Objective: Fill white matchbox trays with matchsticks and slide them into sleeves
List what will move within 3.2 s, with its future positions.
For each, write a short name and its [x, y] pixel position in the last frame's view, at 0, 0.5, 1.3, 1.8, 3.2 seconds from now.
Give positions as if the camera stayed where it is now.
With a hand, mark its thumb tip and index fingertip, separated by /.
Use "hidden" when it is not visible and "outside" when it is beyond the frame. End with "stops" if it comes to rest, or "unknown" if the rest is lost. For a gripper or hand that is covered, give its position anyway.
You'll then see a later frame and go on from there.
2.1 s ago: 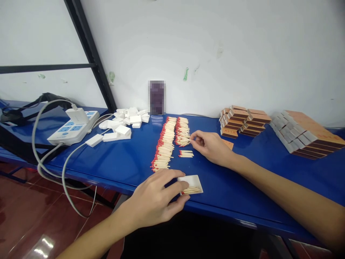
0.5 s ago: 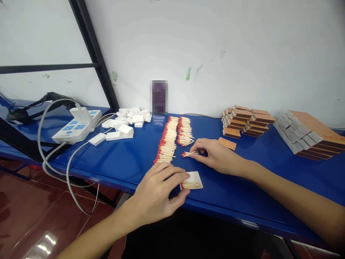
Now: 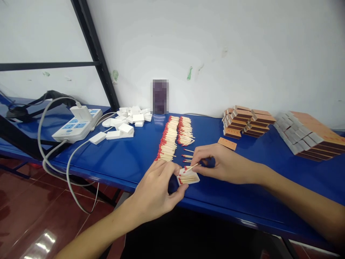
small bunch of red-tipped matchsticks: [190, 168] [190, 178] [190, 178] hidden hidden
small bunch of red-tipped matchsticks: [188, 157] [188, 157] [190, 159] [189, 176] [191, 180]
left hand: [183, 183]/[180, 178] [185, 186]/[188, 180] [186, 186]/[191, 174] [186, 184]/[190, 170] [187, 189]/[190, 177]
right hand: [192, 169]/[194, 173] [190, 169]/[190, 168] [193, 160]/[197, 162] [189, 181]/[193, 180] [191, 181]/[194, 173]

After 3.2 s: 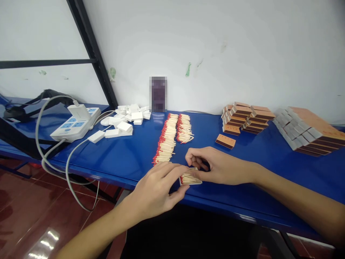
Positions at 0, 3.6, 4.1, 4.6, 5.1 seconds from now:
right hand: [190, 178]/[193, 170] [193, 141]/[185, 144] [192, 142]/[185, 144] [192, 143]/[186, 146] [192, 144]/[186, 147]

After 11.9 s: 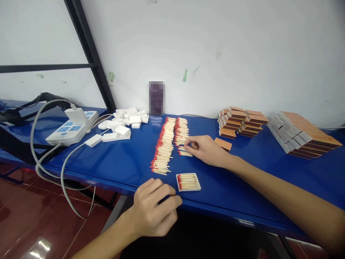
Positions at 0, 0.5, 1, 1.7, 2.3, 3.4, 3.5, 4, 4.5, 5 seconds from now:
left hand: [170, 200]/[180, 203] [170, 200]/[180, 203] [170, 200]/[180, 204] [170, 200]/[180, 203] [170, 200]/[180, 203] [171, 200]/[180, 203] [170, 200]/[180, 203] [170, 200]/[180, 203] [170, 200]/[181, 202] [178, 194]/[183, 176]
right hand: [187, 148]/[187, 152] [194, 147]/[190, 149] [195, 150]/[193, 151] [190, 148]/[192, 152] [188, 148]/[191, 152] [186, 150]/[190, 151] [186, 150]/[190, 151] [185, 152]/[189, 151] [184, 155]/[187, 150] [187, 158]/[190, 160]

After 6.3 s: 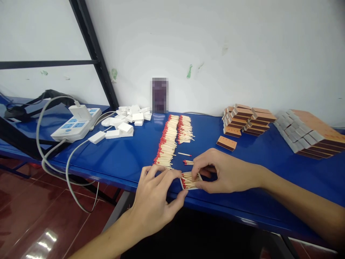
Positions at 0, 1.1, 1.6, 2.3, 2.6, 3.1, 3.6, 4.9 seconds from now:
red-tipped matchstick: [184, 154] [184, 154] [184, 154] [184, 154] [184, 154] [187, 153] [197, 157] hidden
left hand: [184, 187]/[185, 177] [183, 187]/[183, 177] [185, 188]/[185, 181] [181, 188]/[189, 185] [181, 188]/[179, 185] [179, 190]/[194, 184] [182, 189]/[186, 170] [181, 190]/[171, 196]
right hand: [195, 183]/[196, 186] [188, 161]/[191, 165] [199, 161]/[189, 162] [195, 161]/[199, 164] [189, 178]/[194, 181] [188, 151]/[188, 156] [195, 156]/[189, 159] [193, 167]/[196, 168]

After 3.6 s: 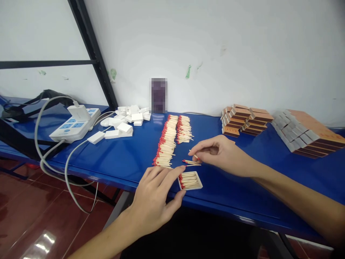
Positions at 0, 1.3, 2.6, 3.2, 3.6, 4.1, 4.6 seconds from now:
small bunch of red-tipped matchsticks: [191, 163] [189, 164] [190, 179] hidden hidden hidden hidden
left hand: [181, 188]/[185, 170] [180, 190]/[170, 195] [181, 191]/[188, 181] [182, 191]/[188, 184] stops
right hand: [194, 155]/[188, 159] [192, 167]/[195, 168] [193, 185]/[198, 184] [187, 143]/[183, 142] [190, 148]/[188, 149] stops

